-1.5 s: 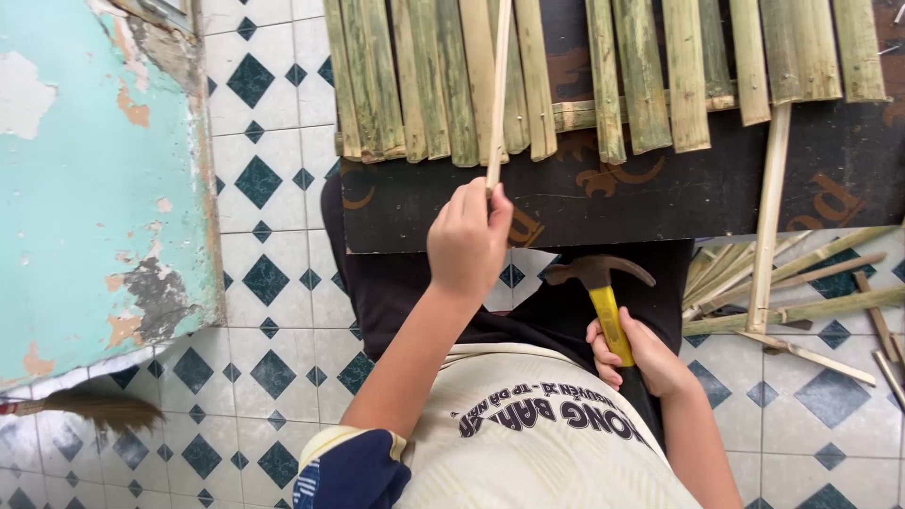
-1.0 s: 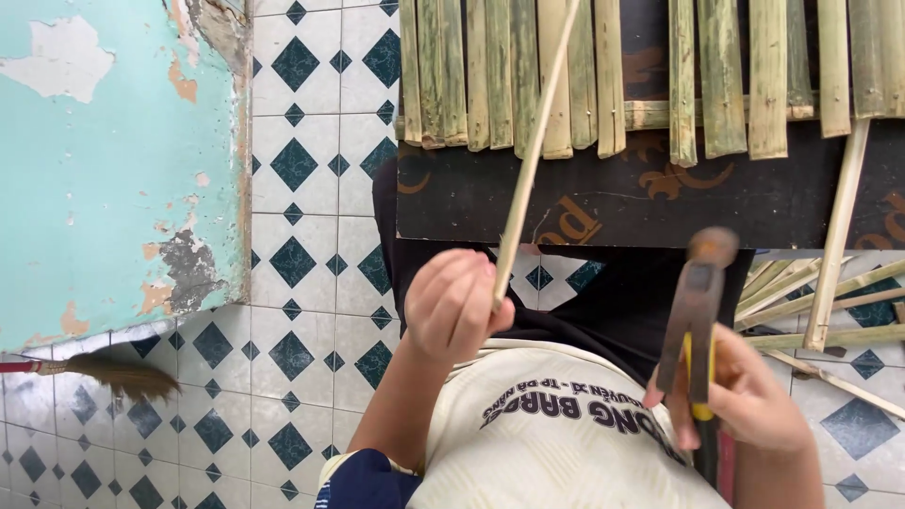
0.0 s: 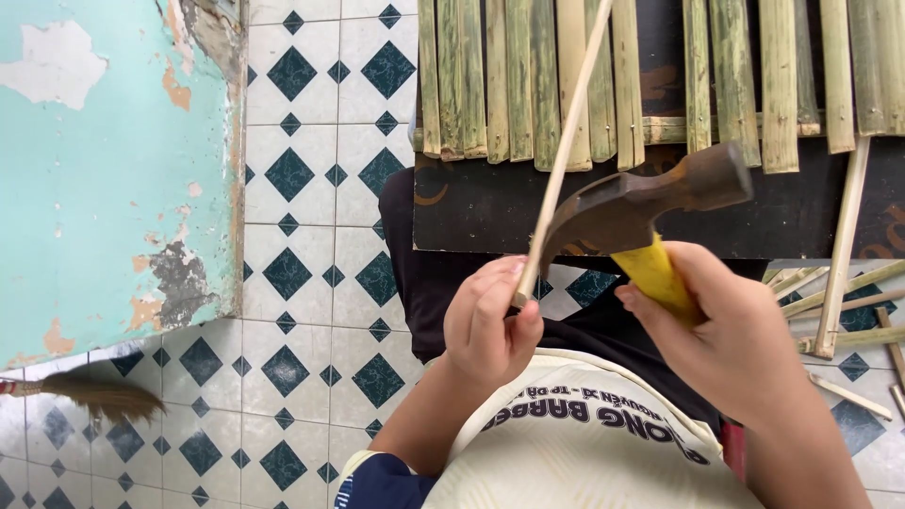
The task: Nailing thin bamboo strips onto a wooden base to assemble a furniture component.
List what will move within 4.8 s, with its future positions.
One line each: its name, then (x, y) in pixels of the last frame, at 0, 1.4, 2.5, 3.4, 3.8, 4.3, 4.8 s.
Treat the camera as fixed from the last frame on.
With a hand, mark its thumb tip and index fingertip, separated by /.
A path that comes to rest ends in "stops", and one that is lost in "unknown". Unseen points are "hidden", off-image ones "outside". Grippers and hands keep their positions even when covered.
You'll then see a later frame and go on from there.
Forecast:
claw hammer with yellow and black handle: (651, 269) (655, 309) (663, 306) (623, 329) (672, 310) (619, 267) (622, 267)
long thin bamboo strip: (566, 141) (577, 171) (582, 176) (576, 171) (565, 172) (569, 182) (564, 184)
left hand: (531, 310)/(519, 280) (574, 355)/(555, 322) (576, 363)/(562, 334) (559, 339)/(544, 310) (539, 321)/(533, 302) stops
right hand: (631, 302)/(641, 276) (611, 328)/(604, 318) (640, 319)/(635, 330) (605, 339)/(604, 316) (658, 310)/(640, 319) (618, 255)/(607, 293) (623, 253)/(610, 294)

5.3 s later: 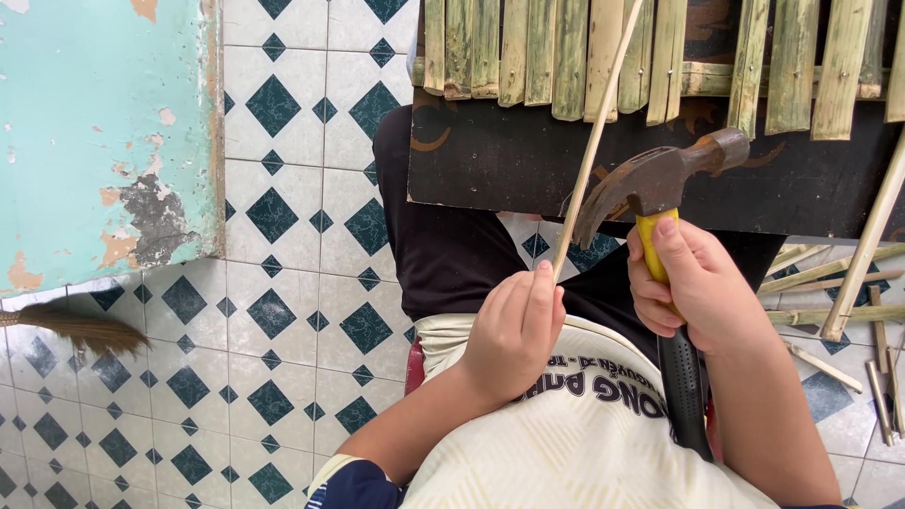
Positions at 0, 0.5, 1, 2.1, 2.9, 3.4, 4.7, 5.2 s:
claw hammer with yellow and black handle: (655, 235) (644, 237) (639, 236) (670, 251) (682, 244) (671, 251) (653, 248) (652, 249)
long thin bamboo strip: (595, 134) (605, 131) (594, 135) (639, 146) (636, 144) (635, 141) (646, 140) (638, 145)
left hand: (559, 290)/(550, 266) (567, 288)/(557, 267) (557, 284)/(549, 262) (603, 277)/(612, 282) (601, 277)/(594, 292) (602, 279)/(597, 288) (605, 283)/(617, 289) (591, 290)/(608, 294)
right hand: (660, 218)/(637, 262) (648, 223)/(628, 266) (645, 222)/(622, 268) (671, 238)/(652, 277) (679, 226)/(664, 270) (666, 237)/(659, 282) (655, 236)/(642, 272) (661, 238)/(636, 267)

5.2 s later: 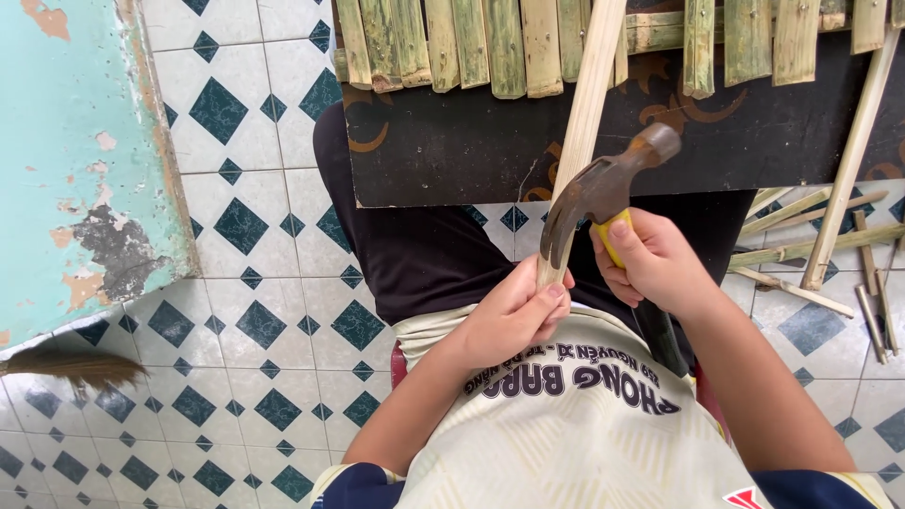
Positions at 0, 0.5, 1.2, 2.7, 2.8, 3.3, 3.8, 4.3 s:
claw hammer with yellow and black handle: (612, 230) (627, 235) (627, 230) (621, 242) (622, 242) (597, 224) (587, 203) (576, 198)
long thin bamboo strip: (584, 120) (578, 125) (567, 123) (563, 136) (568, 139) (556, 135) (546, 135) (547, 124)
left hand: (554, 283)/(572, 285) (551, 280)/(572, 280) (547, 283)/(549, 288) (547, 288)/(534, 299) (549, 290)/(539, 291) (529, 283)/(529, 291) (522, 285)/(537, 290) (530, 285)/(542, 291)
right hand: (620, 218)/(599, 251) (626, 227)/(611, 261) (624, 219)/(628, 265) (613, 231)/(628, 279) (625, 228)/(612, 274) (599, 208)/(590, 253) (596, 188)/(581, 233) (587, 184)/(573, 231)

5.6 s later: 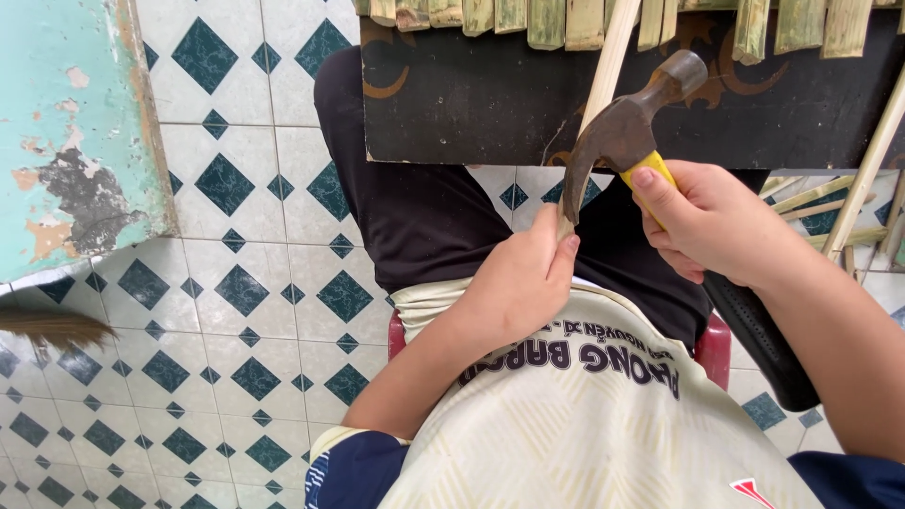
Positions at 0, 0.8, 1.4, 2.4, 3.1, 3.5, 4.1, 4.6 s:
claw hammer with yellow and black handle: (648, 174) (677, 205) (716, 215) (626, 196) (589, 201) (586, 207) (630, 235) (627, 246)
long thin bamboo strip: (604, 88) (614, 93) (595, 89) (598, 73) (591, 85) (579, 81) (587, 84) (605, 88)
left hand: (572, 236)/(565, 239) (584, 249)/(572, 249) (565, 227)/(552, 240) (581, 252)/(569, 226) (566, 232)/(570, 223) (549, 227)/(564, 209) (559, 254)/(559, 243) (574, 278)/(579, 233)
right hand: (629, 171)/(668, 220) (648, 210)/(692, 252) (703, 217)/(707, 246) (609, 226)/(672, 225) (628, 234)/(655, 225) (588, 233)/(647, 222) (630, 251)/(653, 250) (635, 266)/(619, 253)

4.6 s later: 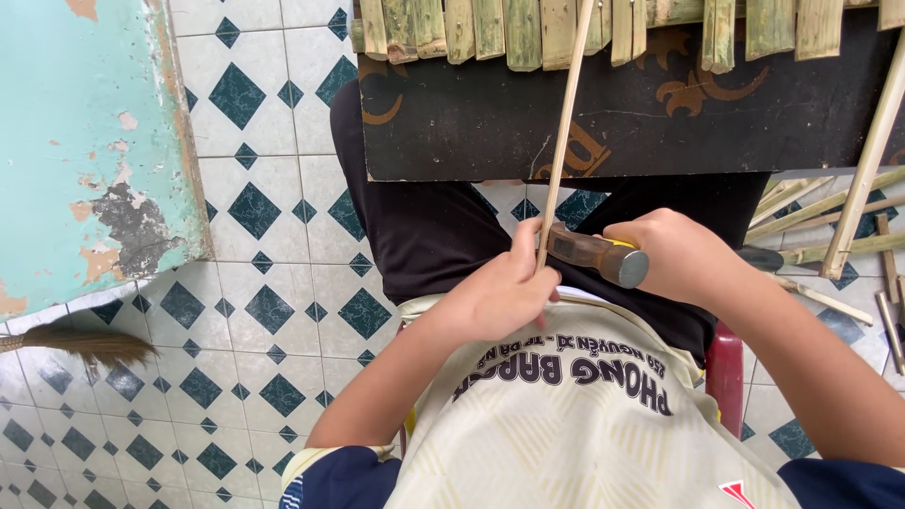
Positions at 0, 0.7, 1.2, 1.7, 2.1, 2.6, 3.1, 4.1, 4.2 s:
claw hammer with yellow and black handle: (617, 252) (617, 240) (605, 235) (615, 241) (604, 260) (624, 244) (624, 257) (653, 299) (649, 295)
long thin bamboo strip: (568, 102) (581, 116) (585, 93) (606, 91) (568, 83) (560, 98) (561, 109) (512, 144) (524, 144)
left hand: (550, 280)/(558, 238) (595, 167)/(561, 226) (597, 133)/(581, 132) (626, 82)/(588, 144) (580, 78)/(566, 136) (577, 94)/(559, 130) (581, 112)/(573, 138) (524, 122)/(534, 155) (537, 122)/(540, 161)
right hand: (626, 271)/(610, 259) (620, 257)/(610, 250) (603, 250)/(613, 259) (610, 253)/(619, 271) (619, 268)/(600, 260) (598, 259)/(615, 280) (604, 268)/(626, 275) (639, 307)/(664, 315) (633, 310)/(657, 317)

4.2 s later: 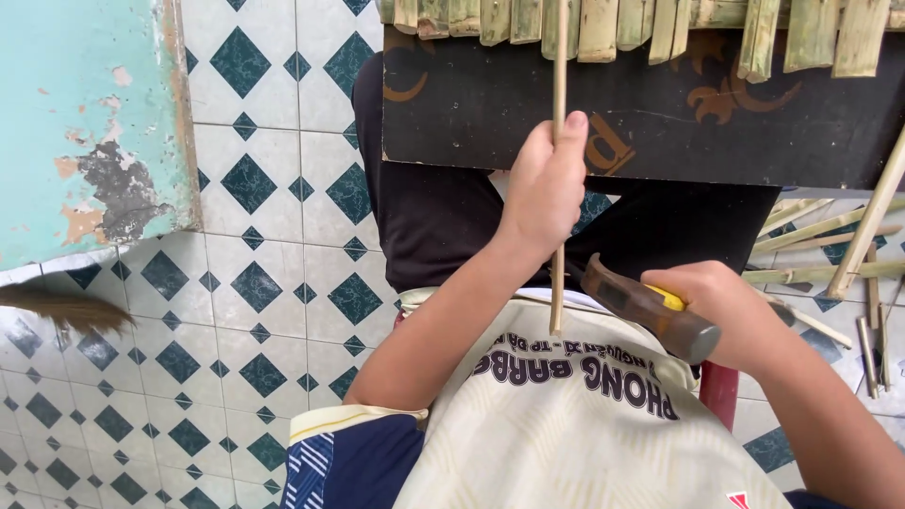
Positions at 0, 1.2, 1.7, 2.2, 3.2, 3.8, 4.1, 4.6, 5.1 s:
claw hammer with yellow and black handle: (662, 301) (661, 302) (650, 323) (630, 344) (710, 346) (745, 315) (806, 336) (720, 286) (672, 227)
long thin bamboo strip: (560, 134) (584, 151) (592, 166) (573, 196) (547, 189) (539, 168) (528, 165) (550, 81) (551, 39)
left hand: (578, 112)/(574, 154) (595, 136)/(599, 178) (621, 157)/(589, 204) (602, 250)/(570, 236) (580, 167)/(556, 208) (577, 141)/(553, 174) (568, 135)/(544, 162) (575, 22)/(567, 50) (576, 11)/(568, 38)
right hand: (644, 315)/(669, 324) (628, 306)/(667, 321) (619, 333)/(653, 337) (634, 356)/(605, 335) (664, 344)/(691, 361) (785, 309)/(715, 342) (769, 341)/(776, 309) (668, 300)/(706, 247) (634, 217)/(638, 186)

